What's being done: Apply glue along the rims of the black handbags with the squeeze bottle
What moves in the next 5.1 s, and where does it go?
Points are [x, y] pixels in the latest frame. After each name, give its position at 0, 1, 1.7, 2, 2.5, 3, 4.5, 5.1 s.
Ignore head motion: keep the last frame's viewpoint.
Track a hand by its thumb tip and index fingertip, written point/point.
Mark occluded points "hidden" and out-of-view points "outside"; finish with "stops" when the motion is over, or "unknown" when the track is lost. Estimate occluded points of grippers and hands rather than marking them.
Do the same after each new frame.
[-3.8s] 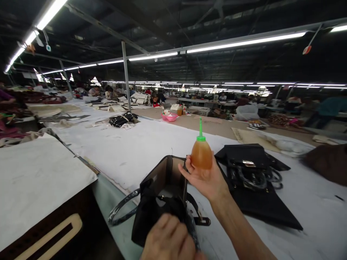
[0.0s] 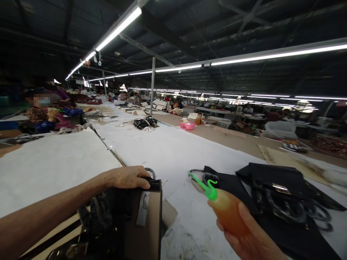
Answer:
amber glue squeeze bottle with green nozzle: [229, 211] [224, 210] [208, 206] [207, 212] [206, 206] [206, 206] [204, 233] [203, 252]
black handbag with tan lining: [125, 224] [119, 241] [116, 251] [115, 252] [113, 252] [114, 252] [116, 257] [120, 253]
left hand: [150, 187]/[146, 190] [153, 200]/[150, 203] [151, 206]/[149, 208] [151, 205]/[149, 209] [150, 205]/[148, 209] [150, 205]/[148, 207] [152, 199]/[148, 201] [152, 197]/[147, 199]
right hand: [235, 202]/[221, 197] [224, 211]/[227, 194] [207, 210]/[209, 191] [208, 219]/[208, 197] [206, 209]/[208, 192] [206, 212]/[208, 193] [202, 239]/[204, 215] outside/[203, 231]

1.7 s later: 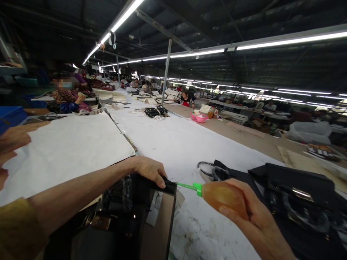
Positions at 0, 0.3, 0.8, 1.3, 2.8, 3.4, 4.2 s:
amber glue squeeze bottle with green nozzle: [222, 198] [220, 203] [220, 197] [220, 198] [214, 221] [212, 237] [222, 226]
black handbag with tan lining: [130, 220] [129, 221] [128, 220] [129, 221] [130, 225] [134, 223] [150, 185]
left hand: [162, 188]/[160, 190] [162, 188]/[160, 190] [162, 188]/[159, 190] [161, 187]/[159, 189] [163, 182]/[159, 183] [164, 180]/[158, 181] [176, 160]/[170, 162]
right hand: [222, 202]/[224, 184] [222, 210]/[222, 190] [220, 201]/[222, 184] [220, 203]/[222, 186] [213, 227]/[215, 206] [213, 245]/[213, 220] [222, 228]/[224, 214]

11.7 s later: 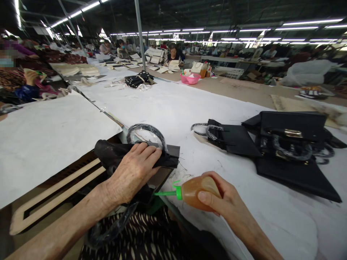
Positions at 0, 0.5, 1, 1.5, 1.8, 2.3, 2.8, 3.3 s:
amber glue squeeze bottle with green nozzle: [199, 193] [200, 198] [200, 198] [200, 209] [203, 202] [202, 179] [199, 180] [199, 171]
black handbag with tan lining: [136, 172] [135, 172] [135, 172] [136, 172] [136, 170] [136, 167] [134, 160] [135, 159]
left hand: [159, 164]/[162, 153] [159, 163]/[161, 152] [158, 163]/[162, 152] [158, 163]/[162, 153] [158, 163]/[162, 153] [158, 160]/[161, 151] [157, 151]/[157, 147] [158, 152]/[158, 146]
right hand: [199, 190]/[199, 187] [202, 193]/[199, 193] [201, 190]/[198, 193] [201, 206]/[200, 200] [200, 204]/[205, 191] [196, 181]/[205, 168] [198, 183]/[202, 170] [196, 173]/[202, 160]

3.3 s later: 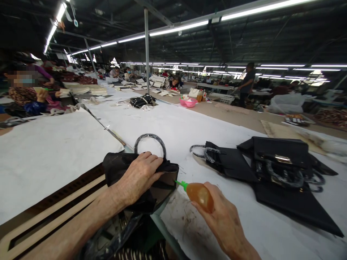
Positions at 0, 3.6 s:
black handbag with tan lining: [140, 181] outside
left hand: [162, 174]/[161, 168] outside

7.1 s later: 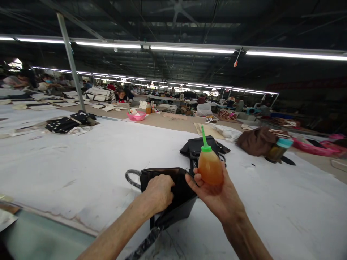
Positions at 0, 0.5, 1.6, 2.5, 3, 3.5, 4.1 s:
amber glue squeeze bottle with green nozzle: [210, 167] [208, 167] [205, 165] [198, 167] [205, 174] [188, 197] [157, 212]
black handbag with tan lining: [169, 196] [161, 199] [162, 197] [165, 194] [165, 194] outside outside
left hand: [168, 195]/[171, 197] [115, 213]/[122, 197] [139, 193]/[134, 186] [148, 178]/[143, 178] [142, 164]/[146, 165] [89, 194]/[91, 202] outside
right hand: [217, 163]/[205, 163] [216, 161]/[202, 161] [211, 160]/[198, 159] [204, 160]/[195, 162] [210, 163]/[197, 167] [190, 184]/[178, 185] [149, 229]/[161, 191]

